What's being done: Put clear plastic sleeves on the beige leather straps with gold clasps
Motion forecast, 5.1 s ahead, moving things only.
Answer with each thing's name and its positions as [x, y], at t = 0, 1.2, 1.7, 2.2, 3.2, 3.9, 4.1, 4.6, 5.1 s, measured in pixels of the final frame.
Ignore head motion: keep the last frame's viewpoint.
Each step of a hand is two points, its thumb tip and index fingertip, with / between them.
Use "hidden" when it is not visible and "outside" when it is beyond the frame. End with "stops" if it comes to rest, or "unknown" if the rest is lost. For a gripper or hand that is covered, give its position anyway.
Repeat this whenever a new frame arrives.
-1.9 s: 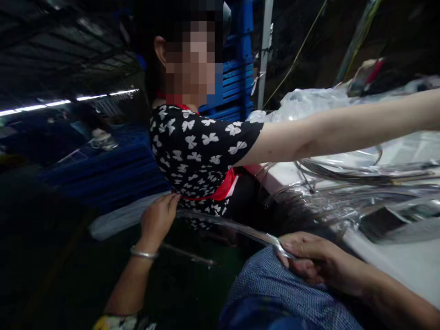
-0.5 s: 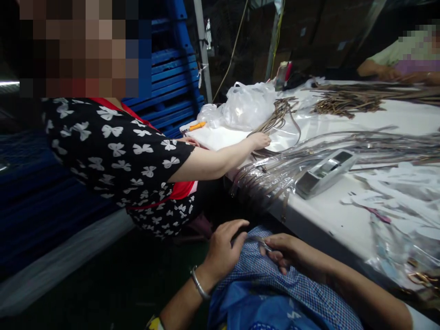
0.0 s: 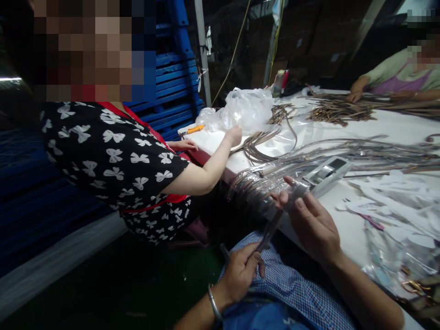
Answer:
beige strap in clear plastic sleeve: [280, 213] [268, 217] [261, 225] [255, 235] [271, 213] [266, 240] [266, 233] [266, 242] [259, 240]
left hand: [260, 252]/[268, 249] [252, 235]/[260, 241] [252, 236]/[261, 258] [242, 226]/[242, 246] [259, 223]/[265, 221] [228, 202]/[232, 201] [245, 223]/[256, 218] [233, 240]/[235, 234] [256, 238]/[262, 228]
right hand: [296, 201]/[285, 181] [282, 222]/[262, 220] unknown

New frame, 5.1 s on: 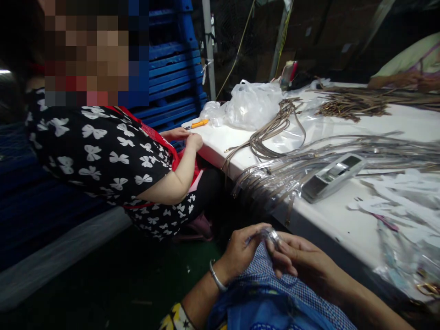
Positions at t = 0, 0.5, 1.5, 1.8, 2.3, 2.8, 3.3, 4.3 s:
beige strap in clear plastic sleeve: [271, 239] [282, 216] [296, 199] [309, 193] [324, 198] [317, 197] [279, 229] [296, 209]
left hand: [266, 237]/[272, 226] [273, 246]/[278, 261] [270, 238]/[274, 240] [264, 233]/[277, 247] [263, 235]/[260, 219] [270, 233]/[274, 253] [264, 234]/[266, 246] [284, 225]/[295, 231]
right hand: [279, 240]/[272, 253] [281, 223]/[273, 210] [306, 210]/[288, 191] [335, 185]/[321, 172] [353, 201]/[327, 181] [311, 202]/[310, 187] [278, 245]/[280, 246] [312, 205]/[292, 197]

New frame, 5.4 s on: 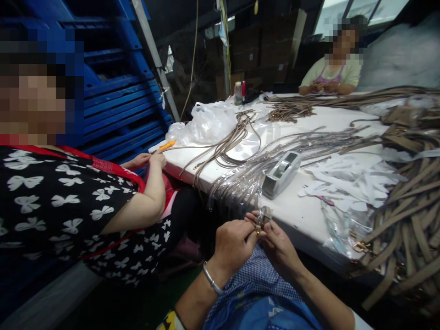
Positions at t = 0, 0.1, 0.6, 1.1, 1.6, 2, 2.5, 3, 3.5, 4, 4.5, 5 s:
beige strap in clear plastic sleeve: [262, 219] [265, 219] [287, 219] [300, 214] [299, 207] [279, 194] [279, 195] [281, 194] [291, 194] [302, 204] stops
white paper strip: hidden hidden hidden hidden [312, 190] [312, 190] [318, 181] [328, 204] [306, 207] [307, 235] [306, 238] [305, 235]
left hand: [259, 232]/[254, 239] [262, 231]/[259, 237] [281, 232]/[281, 222] [295, 225]/[297, 214] [299, 216]/[299, 209] [281, 199]/[281, 197] [280, 199]/[282, 196] [282, 197]/[283, 194] [293, 198]/[291, 198] [297, 212]/[301, 209] [294, 211]/[299, 206] unknown
right hand: [265, 222]/[255, 214] [270, 222]/[258, 214] [294, 226]/[277, 210] [307, 220]/[288, 205] [302, 212]/[287, 201] [320, 204]/[310, 195] [322, 185]/[321, 193] [334, 205]/[320, 202] [312, 212]/[309, 211] [298, 217]/[295, 215] [296, 219]/[293, 212] [302, 218]/[303, 216]

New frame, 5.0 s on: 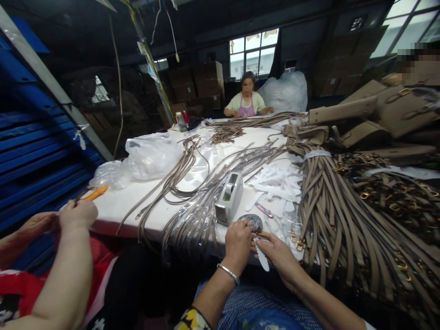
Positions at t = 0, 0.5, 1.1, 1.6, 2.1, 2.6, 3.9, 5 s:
beige strap in clear plastic sleeve: [251, 225] [252, 225] [249, 225] [252, 227] [251, 225] [250, 224] [244, 224] [290, 201]
white paper strip: [262, 256] [263, 241] [251, 224] [257, 227] [252, 228] [255, 227] [250, 222] [285, 204]
right hand: [255, 240]/[256, 235] [267, 241]/[254, 236] [253, 227]/[250, 226] [260, 229]/[256, 225] [255, 229]/[256, 234] [254, 225]/[255, 226] [246, 211]/[245, 213] [289, 224]/[289, 211]

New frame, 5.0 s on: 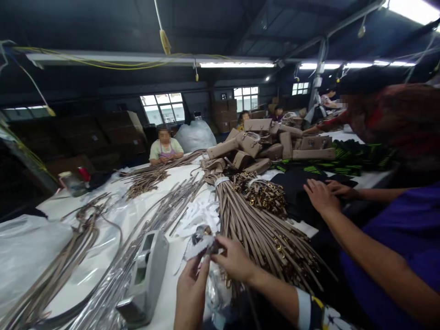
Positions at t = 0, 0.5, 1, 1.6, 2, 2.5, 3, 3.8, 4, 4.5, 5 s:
beige strap in clear plastic sleeve: hidden hidden hidden [83, 312] [63, 317] hidden hidden outside outside hidden hidden
right hand: [205, 270]/[204, 253] [251, 161]/[251, 162] [176, 285]/[170, 289] [160, 320]/[158, 328] outside unknown

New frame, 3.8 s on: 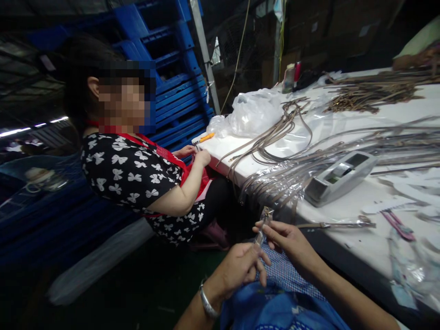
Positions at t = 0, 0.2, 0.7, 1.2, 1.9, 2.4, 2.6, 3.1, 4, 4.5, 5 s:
beige strap in clear plastic sleeve: [261, 233] [261, 235] [249, 239] [248, 232] [226, 226] [252, 241] [251, 230] [279, 205] hidden hidden [382, 286]
left hand: [259, 240]/[270, 263] [260, 238]/[272, 254] [227, 255]/[227, 273] [245, 237]/[248, 251] [176, 240]/[182, 238] [241, 244]/[241, 226] [244, 220]/[253, 215] [261, 192]/[273, 188] unknown
right hand: [262, 227]/[254, 225] [260, 234]/[252, 235] [270, 222]/[262, 218] [267, 223]/[260, 222] [290, 210]/[296, 225] [261, 249]/[256, 264] [267, 244]/[254, 251] [303, 222]/[286, 206] [342, 289]/[324, 283] unknown

